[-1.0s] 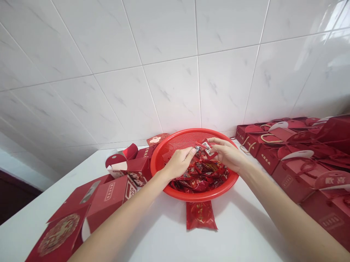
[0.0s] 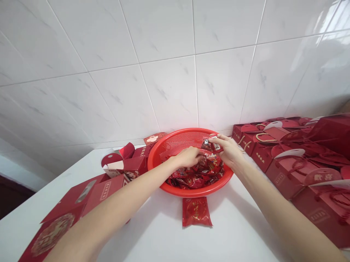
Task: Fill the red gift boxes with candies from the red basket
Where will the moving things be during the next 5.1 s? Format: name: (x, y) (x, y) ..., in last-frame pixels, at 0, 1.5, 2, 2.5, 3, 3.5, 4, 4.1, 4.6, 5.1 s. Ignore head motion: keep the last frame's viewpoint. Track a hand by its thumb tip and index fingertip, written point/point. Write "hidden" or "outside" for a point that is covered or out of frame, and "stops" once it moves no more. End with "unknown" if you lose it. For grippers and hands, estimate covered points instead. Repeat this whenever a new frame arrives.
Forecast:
bunch of red wrapped candies: (212, 145) (216, 143) (214, 144) (213, 145) (212, 144) (209, 143) (203, 147) (199, 152) (197, 163) (200, 155)
left hand: (202, 157)/(204, 160) (195, 156)/(194, 161) (196, 165)/(196, 166) (198, 164)/(203, 157) (188, 151)/(192, 145) (193, 163)/(196, 164) (194, 162)/(199, 162) (196, 164)/(200, 162) (191, 165)/(194, 166) (200, 148)/(198, 151)
right hand: (207, 140)/(211, 137) (214, 134)/(215, 135) (212, 135)/(212, 136) (209, 134)/(212, 136) (208, 143)/(209, 139) (204, 144)/(208, 139) (201, 154)/(199, 139) (200, 161)/(194, 143) (201, 173)/(187, 156) (202, 166)/(194, 148)

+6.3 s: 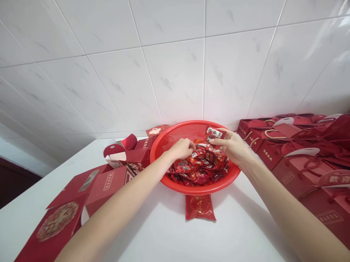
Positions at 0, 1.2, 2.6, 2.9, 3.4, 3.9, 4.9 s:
left hand: (190, 149)/(196, 150) (204, 135)/(199, 132) (194, 164)/(196, 161) (192, 168)/(196, 159) (198, 144)/(199, 142) (195, 130)/(199, 131) unknown
right hand: (209, 141)/(211, 132) (214, 133)/(219, 131) (210, 142)/(212, 132) stops

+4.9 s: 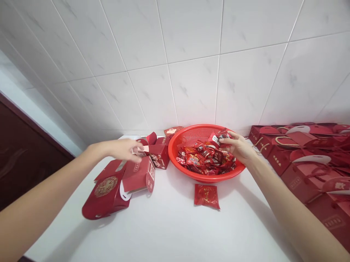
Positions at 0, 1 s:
small pinkish-red gift box: (138, 175) (192, 212)

